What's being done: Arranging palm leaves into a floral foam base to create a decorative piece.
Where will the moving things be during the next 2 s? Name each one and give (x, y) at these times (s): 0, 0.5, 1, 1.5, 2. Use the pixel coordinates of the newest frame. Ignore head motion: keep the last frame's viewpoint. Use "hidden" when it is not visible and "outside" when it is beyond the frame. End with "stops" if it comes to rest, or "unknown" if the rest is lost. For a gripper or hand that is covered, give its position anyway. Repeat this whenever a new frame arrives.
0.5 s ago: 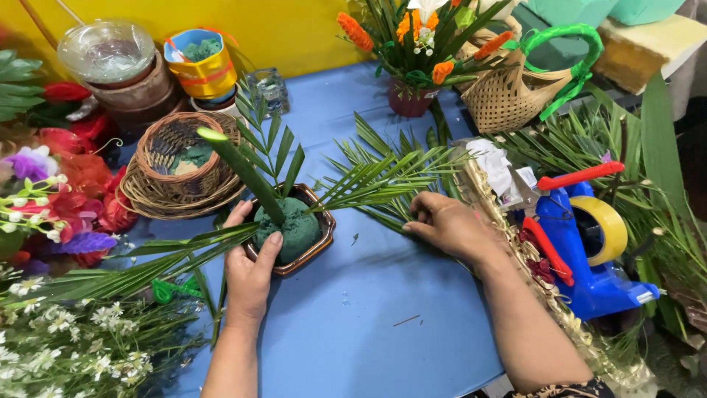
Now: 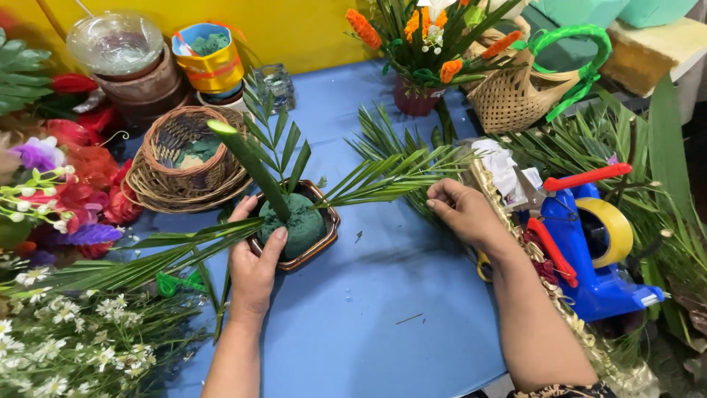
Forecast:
green palm frond: (400, 166) (405, 184) (393, 205) stops

